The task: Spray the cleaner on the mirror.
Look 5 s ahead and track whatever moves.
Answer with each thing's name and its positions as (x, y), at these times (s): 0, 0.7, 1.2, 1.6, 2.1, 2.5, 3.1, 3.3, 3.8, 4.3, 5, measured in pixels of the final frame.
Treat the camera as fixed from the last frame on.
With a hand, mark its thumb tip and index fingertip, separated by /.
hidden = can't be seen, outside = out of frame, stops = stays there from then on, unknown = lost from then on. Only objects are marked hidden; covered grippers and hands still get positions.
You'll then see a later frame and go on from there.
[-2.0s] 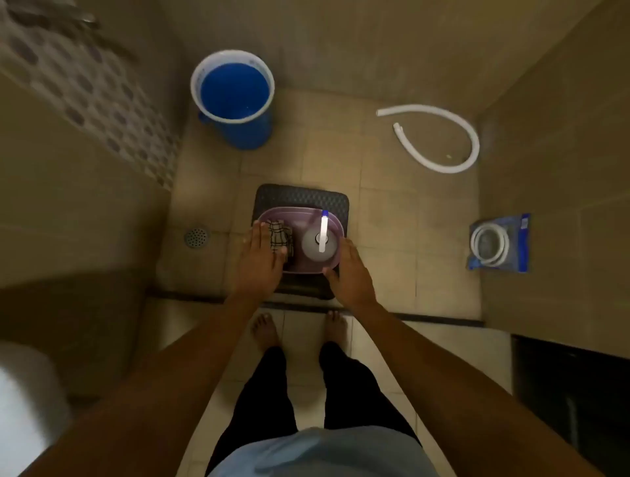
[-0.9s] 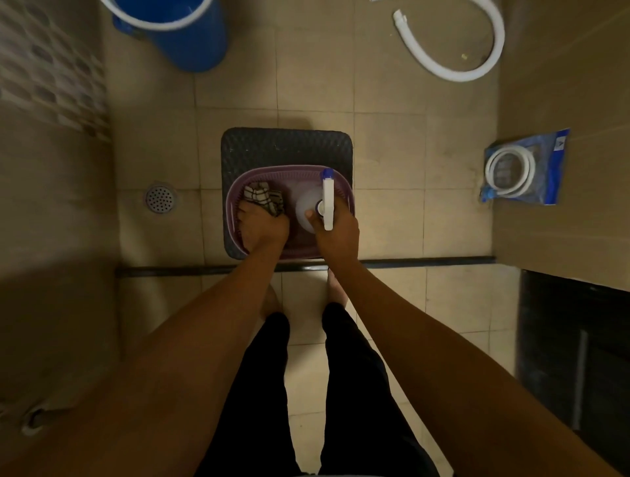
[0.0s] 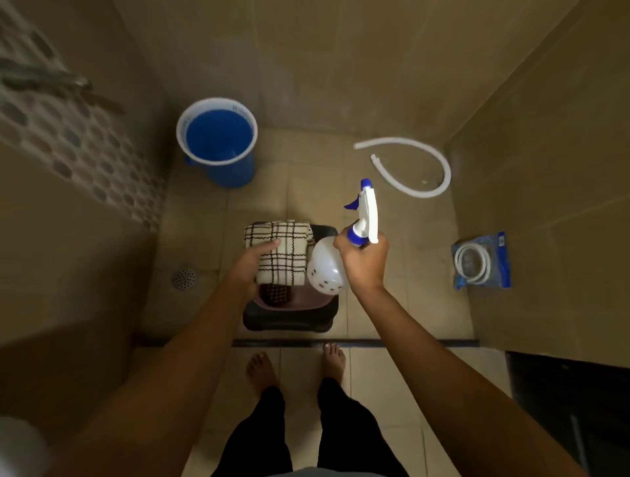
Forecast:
beige plaid cloth: (281, 253) (220, 183) outside hidden hidden hidden hidden hidden hidden hidden hidden
white spray bottle with blue nozzle: (335, 258) (343, 213) (137, 329) outside hidden hidden hidden hidden hidden hidden hidden
left hand: (282, 244)/(286, 240) (209, 175)/(213, 165) outside unknown
right hand: (336, 240)/(342, 239) (324, 124)/(334, 154) outside/(4, 219) unknown

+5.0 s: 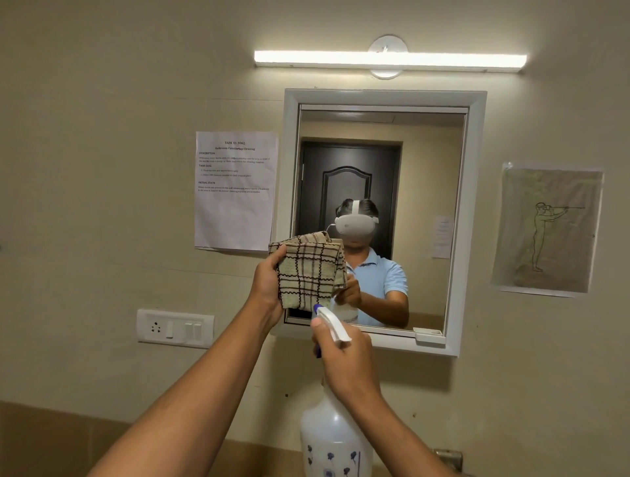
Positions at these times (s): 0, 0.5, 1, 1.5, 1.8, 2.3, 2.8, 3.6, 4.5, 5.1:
beige plaid cloth: (309, 270) (260, 266) (253, 269) (273, 271) (275, 273) (240, 283) (256, 292) (234, 309) (269, 329) (239, 344)
white spray bottle with blue nozzle: (335, 430) (344, 302) (341, 241) (434, 251) (428, 276) (326, 303) (402, 323) (325, 371) (417, 429) (309, 442)
left hand: (287, 248)/(310, 251) (237, 240)/(260, 238) (232, 245)/(254, 245) (253, 248)/(273, 248) (256, 250)/(276, 250) (221, 261)/(245, 262) (236, 270)/(257, 269) (212, 286)/(235, 284) (249, 305)/(271, 304) (220, 320)/(242, 320)
right hand: (318, 315)/(315, 345) (338, 207)/(333, 235) (343, 146)/(337, 173) (459, 161)/(439, 186) (453, 189)/(438, 208) (322, 215)/(318, 241) (410, 234)/(399, 254) (328, 276)/(322, 298) (423, 332)/(415, 348) (313, 339)/(314, 369)

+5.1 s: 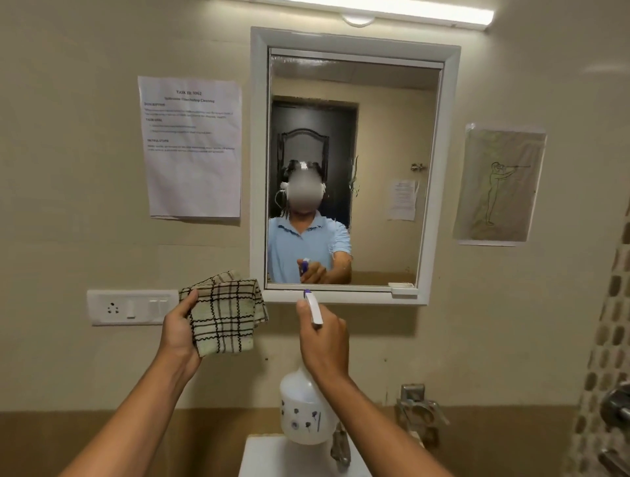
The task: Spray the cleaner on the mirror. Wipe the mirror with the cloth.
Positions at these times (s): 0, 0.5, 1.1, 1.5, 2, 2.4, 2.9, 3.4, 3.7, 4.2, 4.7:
beige plaid cloth: (222, 314) (287, 351) (499, 445) outside outside outside outside outside outside outside outside
white spray bottle with blue nozzle: (308, 395) (373, 435) outside outside outside outside outside outside outside outside outside
left hand: (199, 291)/(223, 289) (265, 328)/(289, 327) (466, 409)/(502, 416) outside outside outside outside outside outside outside outside
right hand: (303, 300)/(306, 328) (378, 342)/(379, 370) outside outside outside outside outside outside outside outside outside

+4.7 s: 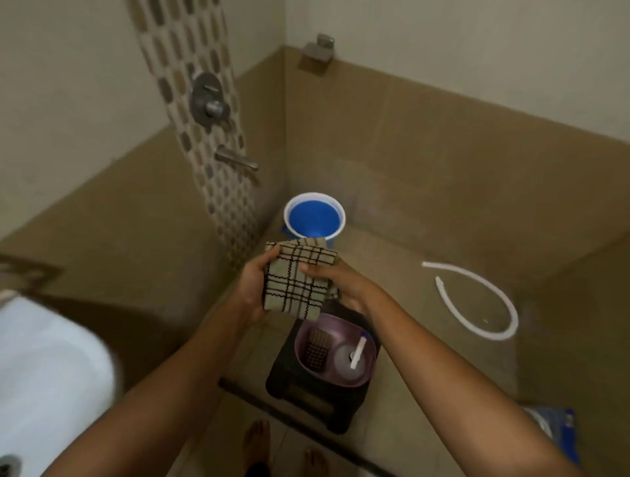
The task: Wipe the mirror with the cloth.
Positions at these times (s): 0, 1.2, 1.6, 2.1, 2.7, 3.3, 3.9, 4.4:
beige plaid cloth: (299, 278) outside hidden hidden hidden hidden hidden hidden
right hand: (298, 269)/(293, 259) outside unknown

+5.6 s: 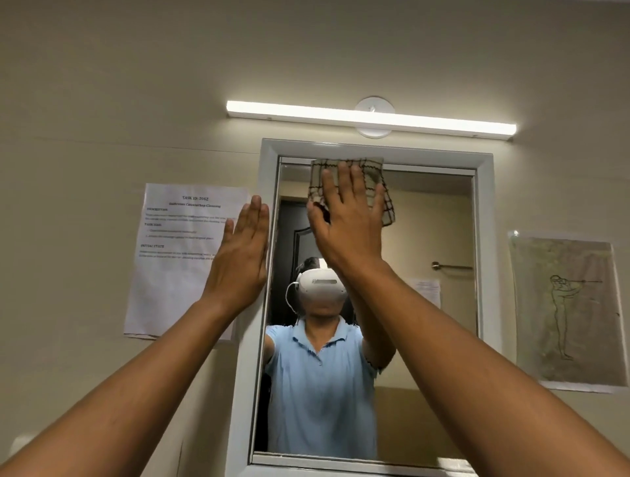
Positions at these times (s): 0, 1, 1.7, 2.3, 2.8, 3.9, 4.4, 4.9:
beige plaid cloth: (350, 192) (336, 279) (457, 293) (395, 231) (313, 251) (447, 316) (377, 286) (308, 318)
left hand: (259, 252)/(262, 204) (252, 273)/(256, 230) (254, 275)/(256, 234) (251, 278)/(253, 236) (250, 292)/(251, 250) (247, 310)/(250, 266) (245, 322)/(249, 275) (243, 347)/(246, 301)
right hand: (313, 203)/(331, 166) (324, 324)/(311, 279) (419, 299)/(445, 267) (355, 235)/(376, 203) (276, 278)/(284, 238) (411, 326)/(432, 291) (344, 303)/(354, 263) (278, 354)/(277, 311)

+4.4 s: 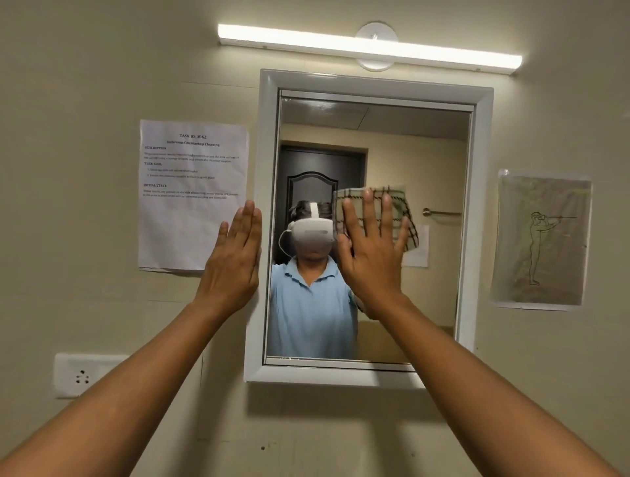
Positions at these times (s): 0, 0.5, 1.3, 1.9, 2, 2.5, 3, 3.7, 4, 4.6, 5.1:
beige plaid cloth: (374, 219) (311, 249) (437, 270) (355, 253) (326, 244) (304, 312) (426, 302) (362, 326) (299, 328) (373, 362) (393, 469)
left hand: (253, 253)/(255, 210) (253, 274)/(253, 233) (252, 287)/(253, 244) (247, 299)/(250, 255) (246, 304)/(250, 259) (250, 308)/(251, 267) (252, 308)/(251, 266) (249, 313)/(250, 272) (247, 327)/(249, 285) (246, 358)/(251, 311) (256, 470)/(245, 412)
right hand: (343, 235)/(353, 199) (285, 279)/(282, 242) (406, 280)/(422, 248) (321, 266)/(335, 232) (296, 258)/(308, 224) (280, 347)/(280, 309) (393, 310)/(414, 277) (321, 329)/(358, 305) (260, 351)/(278, 310) (390, 404)/(348, 371) outside/(385, 461)

